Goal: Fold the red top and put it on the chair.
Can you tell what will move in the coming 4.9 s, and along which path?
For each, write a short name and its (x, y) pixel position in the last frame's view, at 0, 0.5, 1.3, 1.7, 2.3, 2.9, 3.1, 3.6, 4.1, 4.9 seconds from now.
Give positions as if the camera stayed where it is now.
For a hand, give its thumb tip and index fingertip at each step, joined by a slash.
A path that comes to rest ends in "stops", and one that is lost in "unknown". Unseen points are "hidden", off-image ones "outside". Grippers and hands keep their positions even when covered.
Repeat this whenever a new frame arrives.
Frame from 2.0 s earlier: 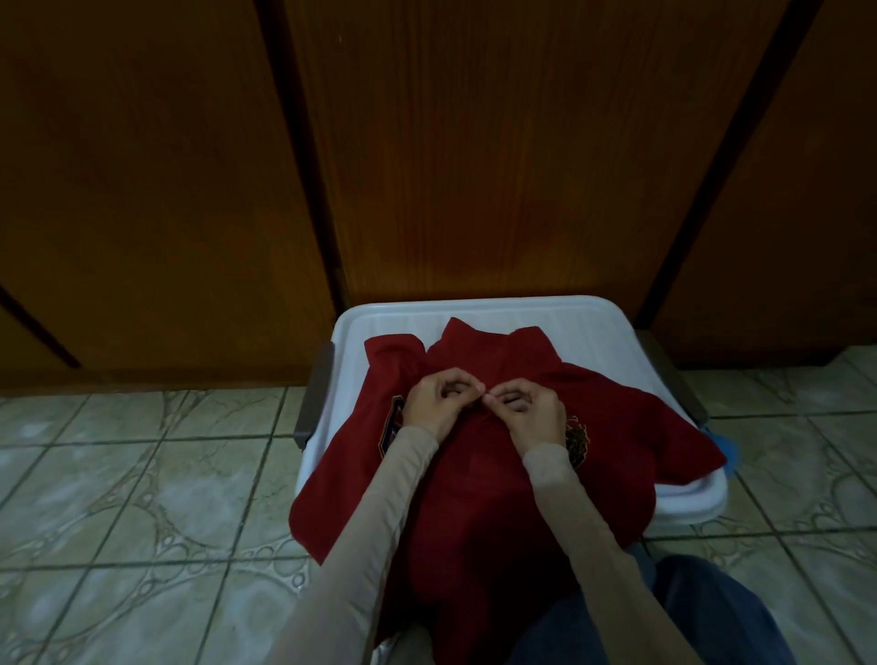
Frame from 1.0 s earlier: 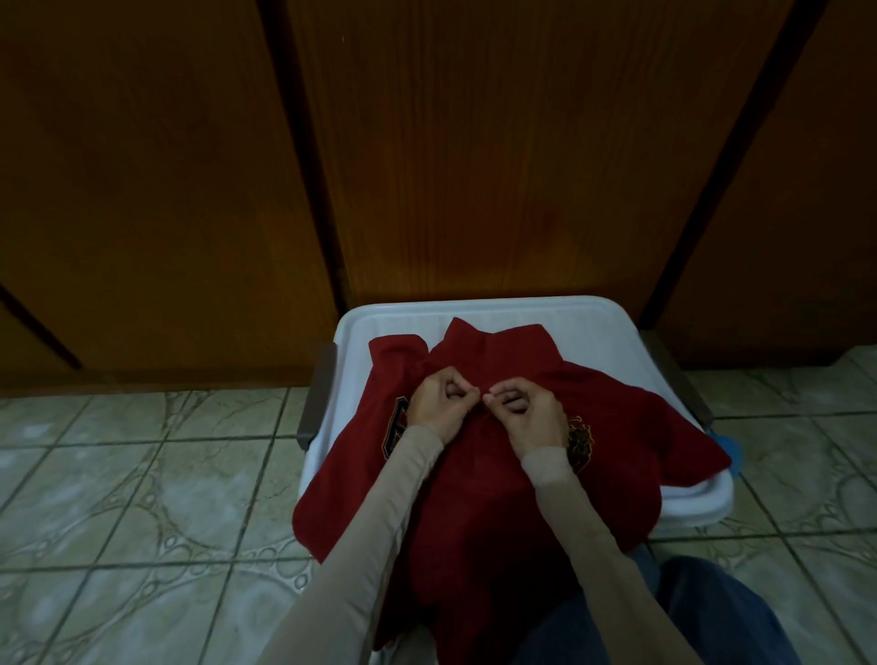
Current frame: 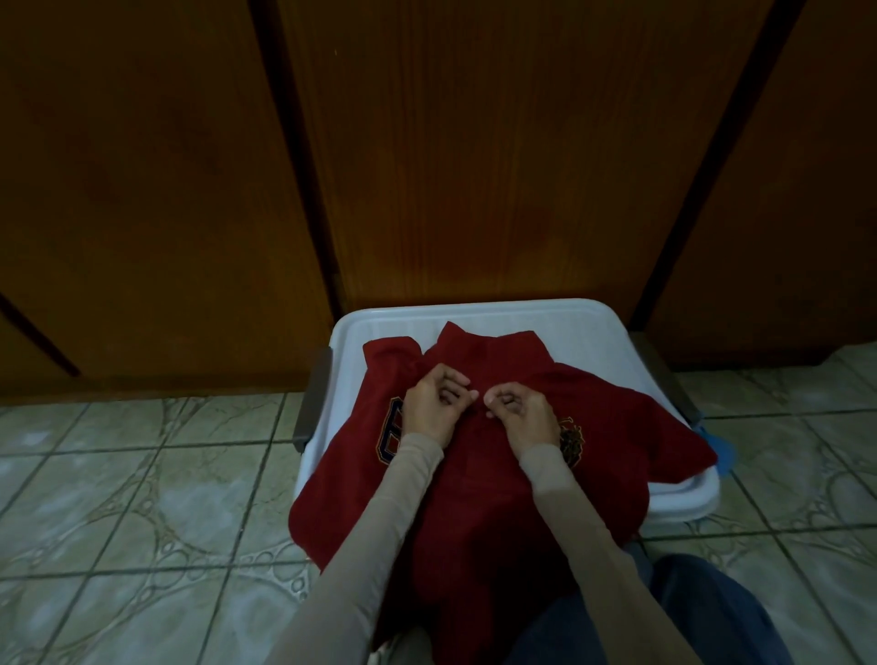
red polo shirt: (480, 491) (486, 496) (485, 514) stops
left hand: (478, 394)/(468, 386) (467, 392)/(463, 362) (448, 378)/(449, 328) (454, 374)/(448, 345) (434, 391)/(424, 370) (402, 367)/(409, 347) (430, 347)/(428, 341) (411, 370)/(408, 364) (417, 366)/(419, 368) (416, 342)/(413, 355)
right hand: (483, 395)/(482, 399) (502, 399)/(512, 364) (510, 380)/(500, 320) (506, 367)/(512, 364) (534, 390)/(555, 377) (580, 362)/(560, 346) (547, 342)/(546, 348) (574, 386)/(572, 375) (554, 366)/(548, 367) (565, 347)/(566, 359)

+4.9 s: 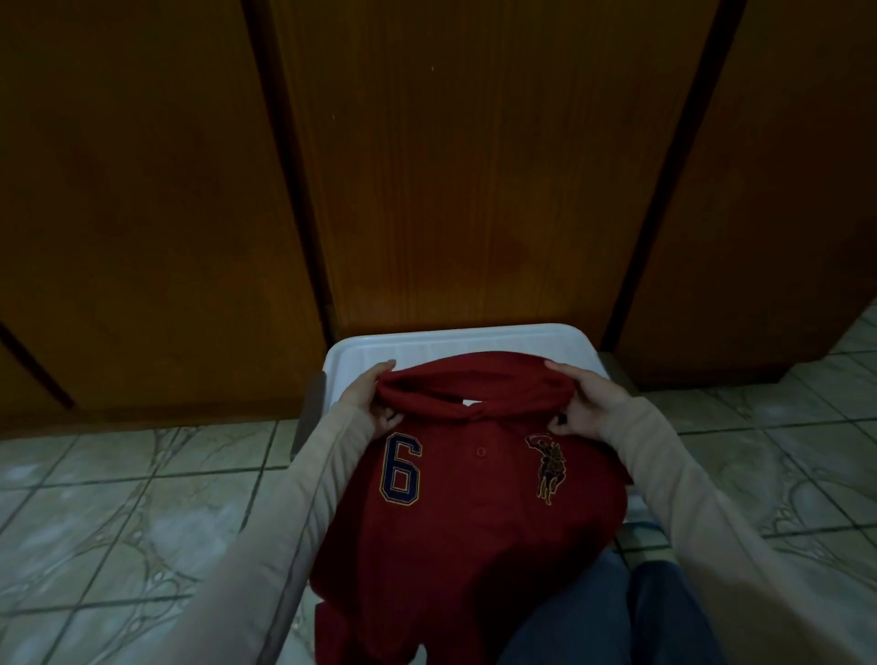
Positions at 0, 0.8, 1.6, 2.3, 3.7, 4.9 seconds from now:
red polo shirt: (469, 518) (470, 519) (468, 517) (467, 518) (463, 521) (464, 488)
left hand: (405, 363)/(401, 375) (415, 366)/(410, 368) (400, 369)/(403, 357) (434, 401)/(412, 368) (396, 379)/(395, 365) (439, 389)/(432, 358)
right hand: (538, 365)/(539, 375) (519, 379)/(536, 379) (523, 362)/(527, 346) (490, 397)/(514, 364) (508, 379)/(510, 363) (493, 380)/(507, 354)

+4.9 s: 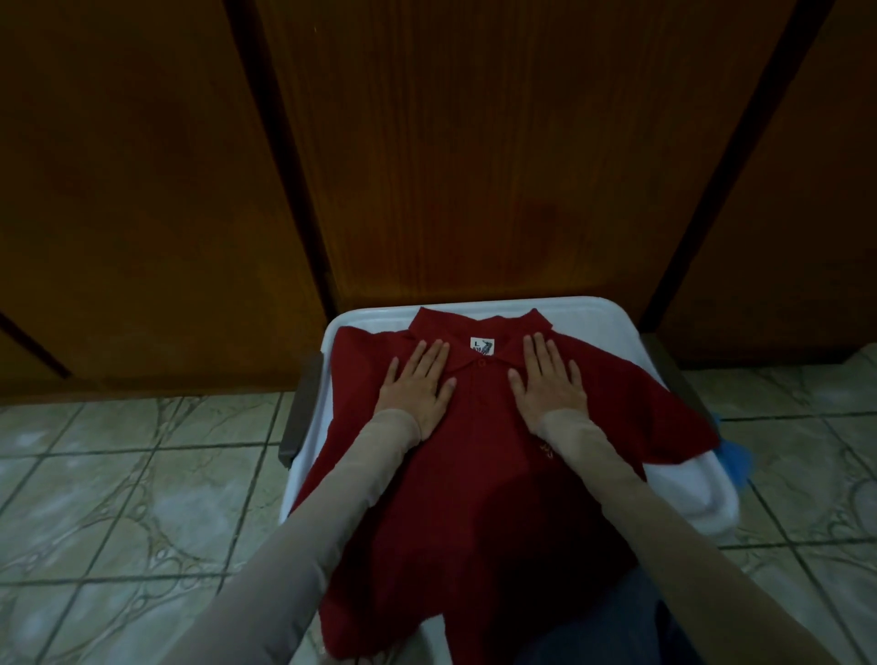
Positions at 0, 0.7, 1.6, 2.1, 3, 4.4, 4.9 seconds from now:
red polo shirt: (477, 487) (480, 461) (473, 494) (458, 488) (514, 234) (533, 247) (555, 368)
left hand: (452, 374)/(444, 338) (450, 351)/(445, 318) (342, 423)/(369, 405) (449, 297)/(449, 301) outside unknown
right hand: (514, 365)/(532, 334) (504, 359)/(521, 327) (360, 446)/(374, 457) (401, 350)/(436, 319) (578, 46)/(608, 39) outside (801, 82)/(821, 84)

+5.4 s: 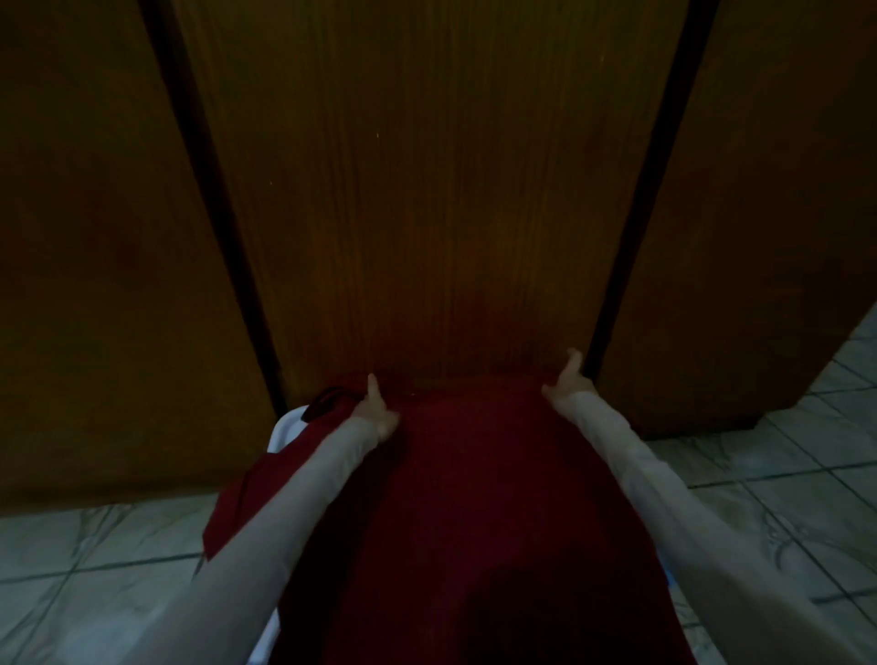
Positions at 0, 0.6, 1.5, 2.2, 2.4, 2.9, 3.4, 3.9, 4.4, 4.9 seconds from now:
red polo shirt: (473, 521) (471, 529) (468, 553) (467, 572) (464, 563) (460, 557) (457, 547) (453, 544) (448, 538) (441, 530)
left hand: (396, 407)/(372, 374) (420, 448)/(411, 415) (268, 487)/(218, 500) (283, 483)/(303, 432) (265, 463)/(276, 440) (265, 498)/(257, 454) (284, 515)/(292, 457) (283, 494)/(259, 489) (321, 499)/(335, 450) (308, 479)/(332, 456)
right hand: (545, 393)/(564, 352) (533, 452)/(542, 417) (296, 580)/(327, 521) (315, 558)/(336, 543) (326, 532)/(329, 523) (324, 597)/(298, 585) (391, 526)/(376, 493) (424, 513)/(422, 474) (413, 474)/(395, 447) (358, 430)/(357, 404)

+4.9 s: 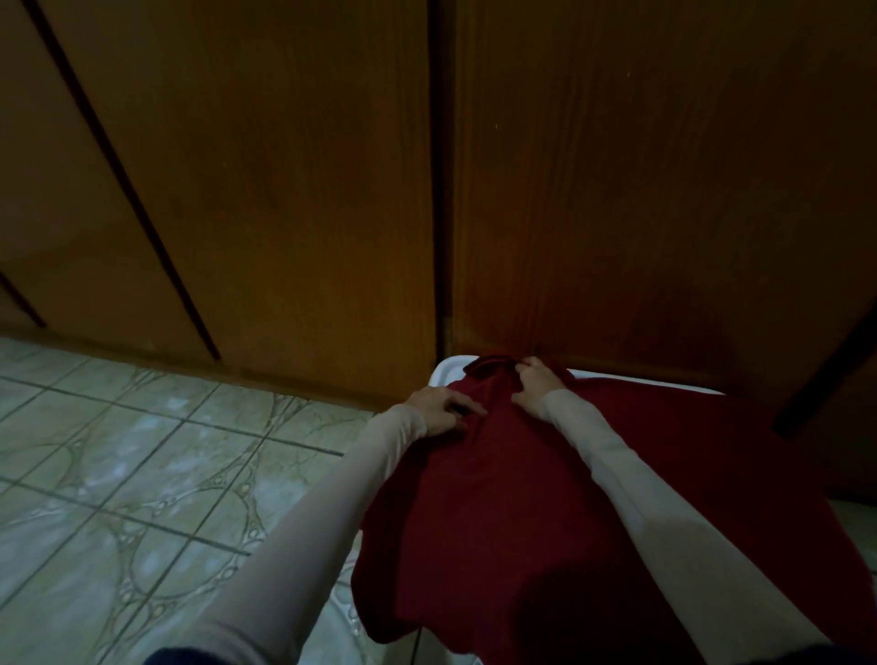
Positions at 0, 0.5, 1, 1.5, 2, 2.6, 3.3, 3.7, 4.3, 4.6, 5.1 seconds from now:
red polo shirt: (582, 514) (590, 514) (588, 527) (583, 529) (590, 540) (589, 559) (587, 562) (575, 551) (573, 559) (570, 555) (568, 553)
left hand: (462, 422)/(486, 408) (469, 415)/(471, 386) (508, 387)/(477, 355) (548, 407)/(552, 377) (545, 412)/(545, 385) (548, 442)/(550, 432) (635, 514)/(652, 462) (682, 519)/(673, 495) (645, 491)/(671, 477) (597, 484)/(632, 439) (599, 501)/(622, 445)
right hand: (512, 391)/(513, 366) (550, 382)/(540, 341) (635, 431)/(617, 410) (669, 432)/(656, 372) (741, 438)/(725, 423) (861, 506)/(855, 505) (871, 536)/(875, 522) outside outside outside (841, 531)/(832, 519)

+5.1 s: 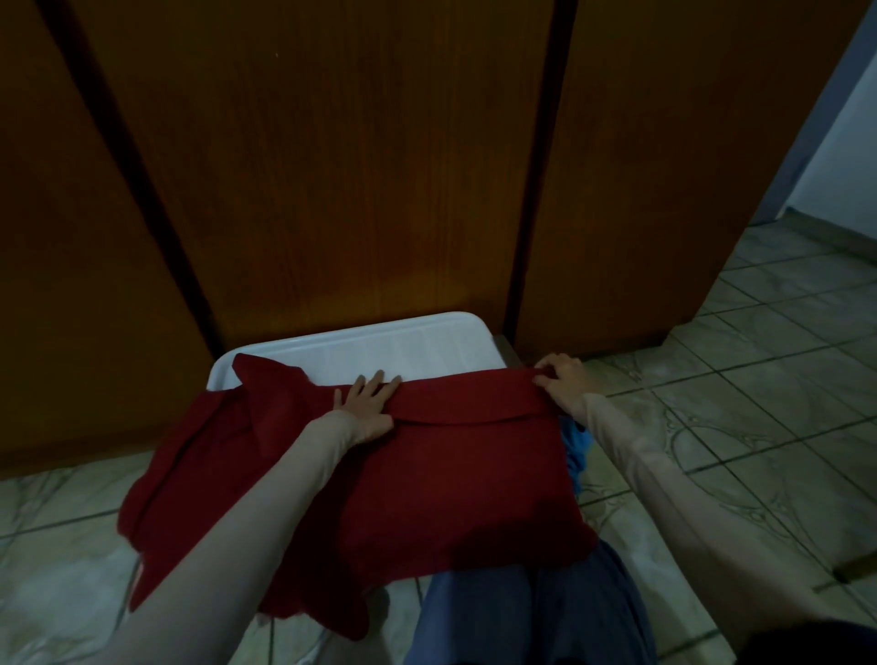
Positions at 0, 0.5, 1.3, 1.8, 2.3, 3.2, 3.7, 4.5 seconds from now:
red polo shirt: (377, 477) (374, 481) (377, 487) (384, 473) (392, 461) stops
left hand: (389, 424)/(398, 374) (447, 405)/(425, 373) (341, 402)/(342, 373) (245, 391)/(227, 366) (277, 385)/(260, 384) (257, 386)/(258, 392) (211, 413)/(253, 390) (259, 395)/(254, 405)
right hand: (534, 374)/(532, 370) (547, 376)/(568, 386) (434, 427)/(433, 392) (403, 412)/(409, 372) (337, 428)/(328, 380) (312, 429)/(269, 410) (312, 435)/(292, 425) (342, 399)/(334, 386)

